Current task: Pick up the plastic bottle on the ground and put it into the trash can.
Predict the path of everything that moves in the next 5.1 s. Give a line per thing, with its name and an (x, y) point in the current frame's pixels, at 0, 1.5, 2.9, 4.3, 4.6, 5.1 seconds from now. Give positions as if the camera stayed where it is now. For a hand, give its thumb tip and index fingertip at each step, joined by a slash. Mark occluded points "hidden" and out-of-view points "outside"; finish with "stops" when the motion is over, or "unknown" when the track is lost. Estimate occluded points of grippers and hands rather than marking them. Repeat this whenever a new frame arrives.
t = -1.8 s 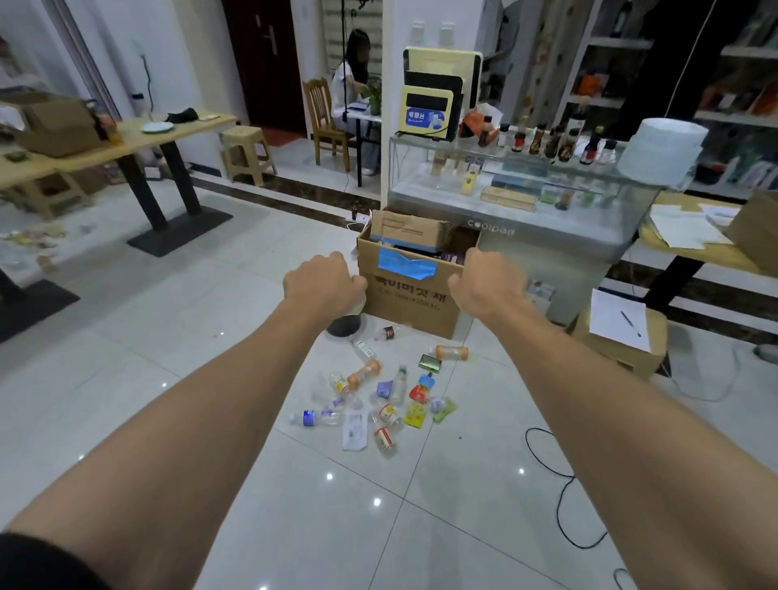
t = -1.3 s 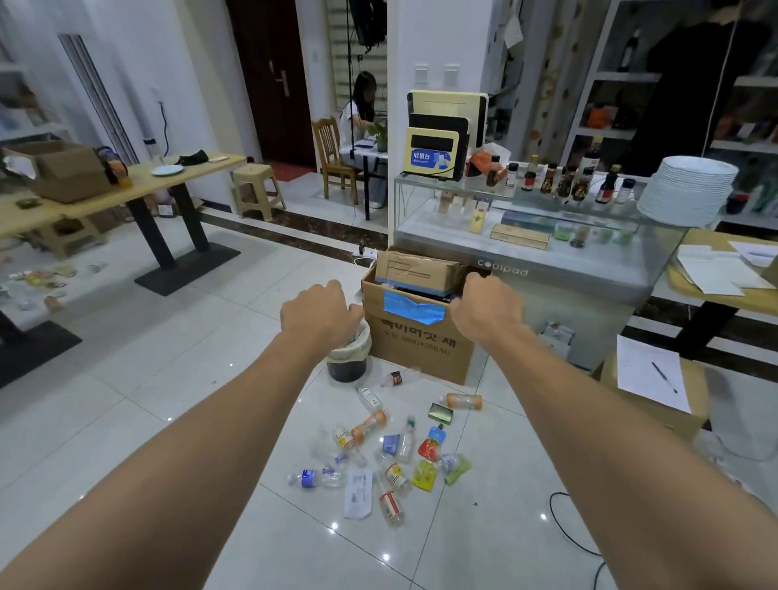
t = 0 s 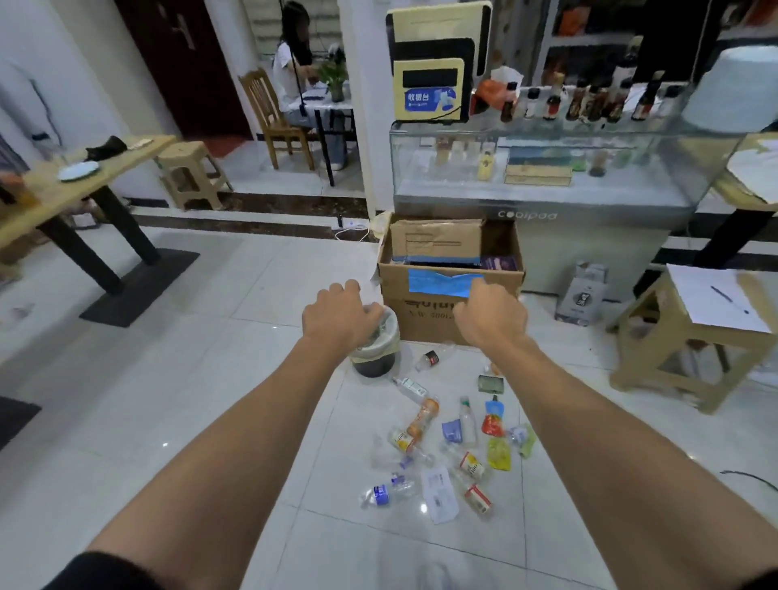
clear bottle with blue label: (388, 493) (388, 493) (387, 489) (457, 328) (450, 246) (419, 198)
clear bottle with yellow and white label: (406, 444) (406, 444) (411, 446) (444, 301) (437, 227) (393, 189)
left hand: (375, 297)/(352, 288) (429, 308)/(428, 298) (401, 447)/(412, 435) (423, 304)/(438, 284) (415, 236)/(428, 211) (375, 205)/(382, 178)
right hand: (467, 297)/(477, 290) (486, 355)/(502, 360) (396, 470)/(414, 490) (444, 337)/(475, 320) (441, 266)/(473, 239) (415, 222)/(442, 188)

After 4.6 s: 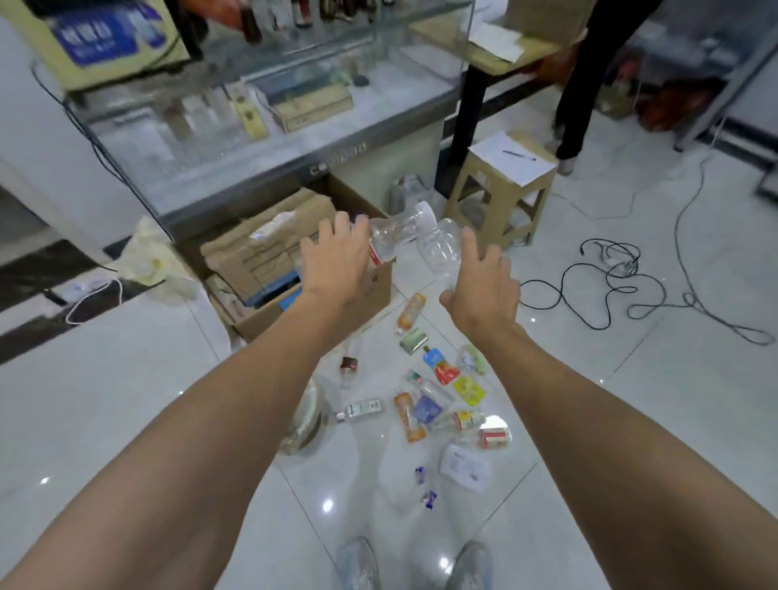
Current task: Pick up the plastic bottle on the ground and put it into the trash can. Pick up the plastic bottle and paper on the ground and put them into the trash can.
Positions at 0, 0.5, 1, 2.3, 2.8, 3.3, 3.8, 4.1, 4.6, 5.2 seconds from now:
clear bottle with blue label: (445, 255) (355, 209) (244, 229) (310, 378) (252, 376) (270, 401) hidden hidden hidden (279, 407)
clear bottle with yellow and white label: (383, 238) (268, 219) (209, 277) (294, 420) hidden hidden hidden hidden hidden hidden
left hand: (360, 271)/(355, 224) (261, 268)/(236, 211) (182, 304)/(179, 258) (276, 420)/(281, 406) (226, 388)/(229, 384) (211, 428)/(213, 410) (262, 364)/(260, 356) (289, 320)/(289, 310) (384, 316)/(381, 302) (453, 379)/(443, 364)
right hand: (445, 290)/(469, 228) (369, 254)/(384, 176) (273, 261)/(283, 204) (304, 392)/(313, 358) (252, 388)/(258, 357) (274, 402)/(278, 386) (267, 378)/(276, 369) (313, 344)/(328, 334) (442, 369)/(468, 364) (546, 441)/(558, 428)

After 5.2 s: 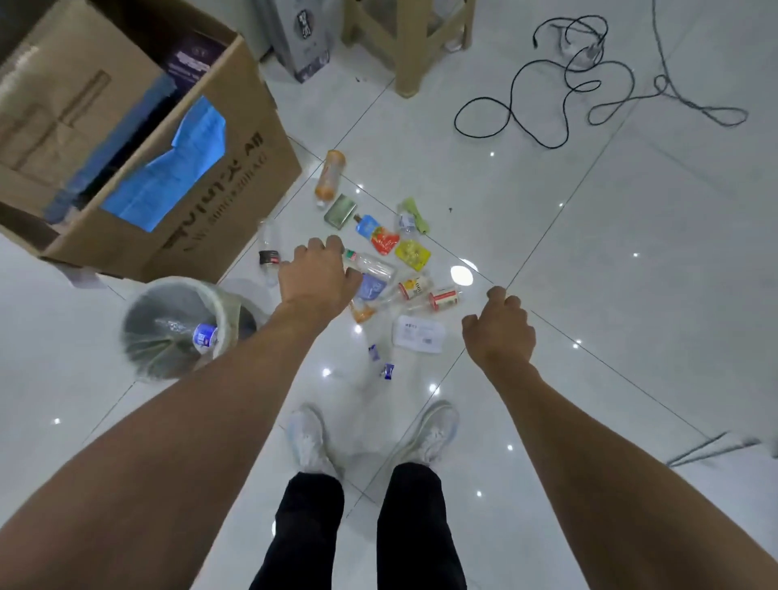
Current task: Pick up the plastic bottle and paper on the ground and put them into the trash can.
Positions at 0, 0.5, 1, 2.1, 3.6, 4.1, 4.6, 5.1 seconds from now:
white printed paper packet: (418, 333) (418, 333) (418, 333) (404, 302) outside outside (123, 256) (179, 272)
clear plastic wrapper: hidden hidden (373, 370) (363, 313) outside outside (41, 305) (96, 320)
left hand: (348, 267)/(334, 249) (353, 326)/(344, 314) (380, 365)/(360, 351) (353, 323)/(350, 320) outside outside (102, 326)/(103, 306) (175, 338)/(181, 316)
right hand: (477, 316)/(493, 295) (439, 329)/(447, 314) (418, 345)/(427, 322) (412, 306)/(413, 296) outside outside (124, 278)/(123, 276) (177, 285)/(183, 279)

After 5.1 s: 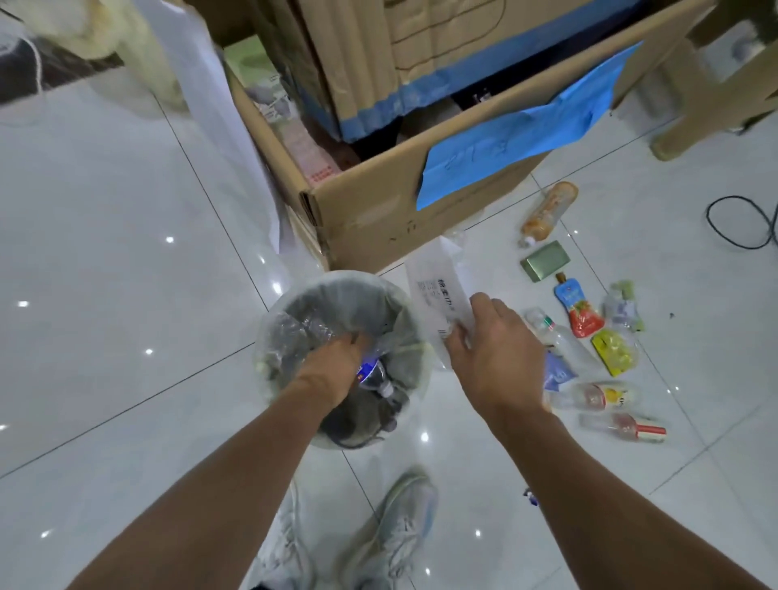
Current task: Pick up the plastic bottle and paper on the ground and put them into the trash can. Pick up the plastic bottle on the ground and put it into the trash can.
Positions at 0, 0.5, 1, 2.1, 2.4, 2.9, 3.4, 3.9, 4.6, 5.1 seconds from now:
white printed paper packet: (441, 290) (344, 310) (327, 362) (345, 376) (350, 380) stops
clear plastic wrapper: (319, 333) (283, 329) (283, 329) hidden hidden hidden hidden hidden hidden hidden
orange-label drink bottle: (531, 383) (531, 383) (531, 383) (531, 383) (531, 383) (531, 383) (531, 383) (530, 369) (530, 386) (638, 314)
clear bottle with red and white label: (628, 427) (628, 427) (628, 427) (628, 427) (628, 427) (628, 427) (628, 427) (620, 427) (599, 431) (690, 352)
left hand: (350, 370)/(365, 336) (285, 361)/(278, 337) (292, 374)/(296, 352) unknown
right hand: (459, 322)/(473, 316) (369, 361)/(358, 334) (340, 389)/(346, 368) unknown

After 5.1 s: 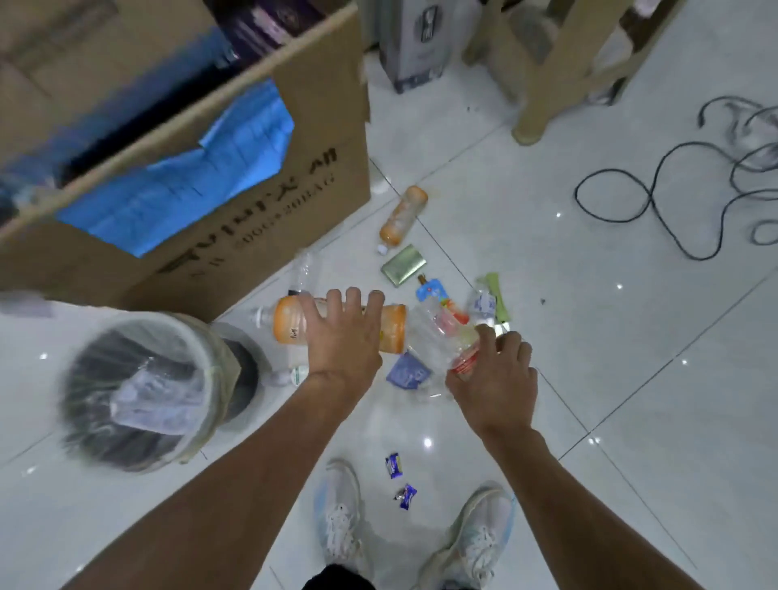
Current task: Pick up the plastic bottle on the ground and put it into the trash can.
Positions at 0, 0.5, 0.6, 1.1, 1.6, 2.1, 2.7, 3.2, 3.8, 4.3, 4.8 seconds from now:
orange-label drink bottle: (337, 322) hidden hidden hidden outside outside (34, 383) (150, 383) (147, 401) stops
clear bottle with red and white label: (457, 346) hidden hidden hidden outside (53, 375) hidden hidden hidden hidden hidden

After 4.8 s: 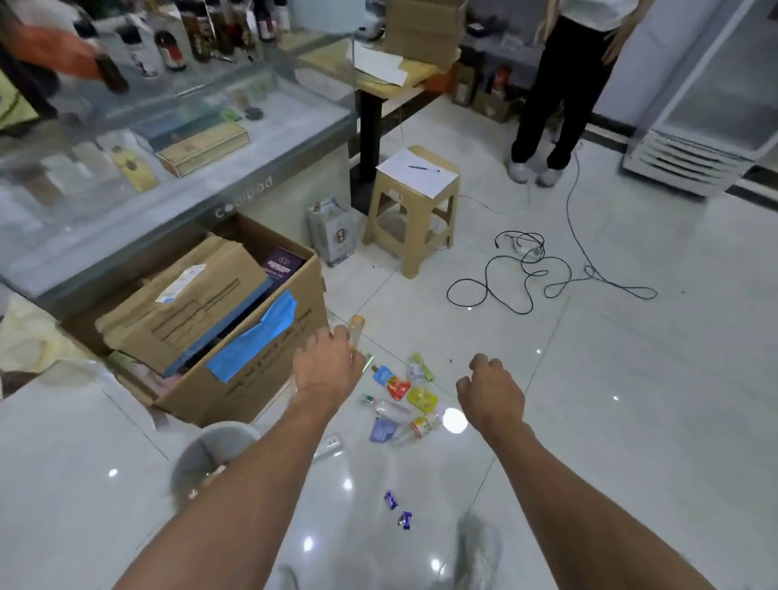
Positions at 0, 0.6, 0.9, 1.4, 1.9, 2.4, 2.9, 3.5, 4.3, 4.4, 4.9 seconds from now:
clear bottle with yellow and white label: (418, 428) (418, 428) (418, 428) (418, 428) (416, 431) (435, 438) (453, 438) (409, 375) (281, 327) (272, 335) (256, 372)
clear bottle with green neck band: (389, 409) (389, 409) (389, 409) (389, 409) (389, 409) (389, 409) (385, 406) (356, 357) (188, 364) (164, 383) (122, 439)
left hand: (357, 348)/(341, 336) (399, 331)/(371, 332) (384, 350)/(366, 346) (368, 448)/(359, 447) (377, 460)/(367, 458) (379, 433)/(369, 433) (398, 404)/(380, 415) (366, 378)/(342, 361) (206, 416)/(143, 374) (181, 435)/(111, 395) (121, 492)/(82, 451)
right hand: (470, 374)/(477, 363) (496, 343)/(496, 325) (472, 336)/(474, 323) (446, 389)/(444, 380) (422, 434)/(414, 412) (442, 435)/(433, 423) (458, 435)/(452, 422) (419, 381)/(418, 359) (308, 353)/(308, 306) (300, 364)/(299, 315) (254, 402)/(268, 361)

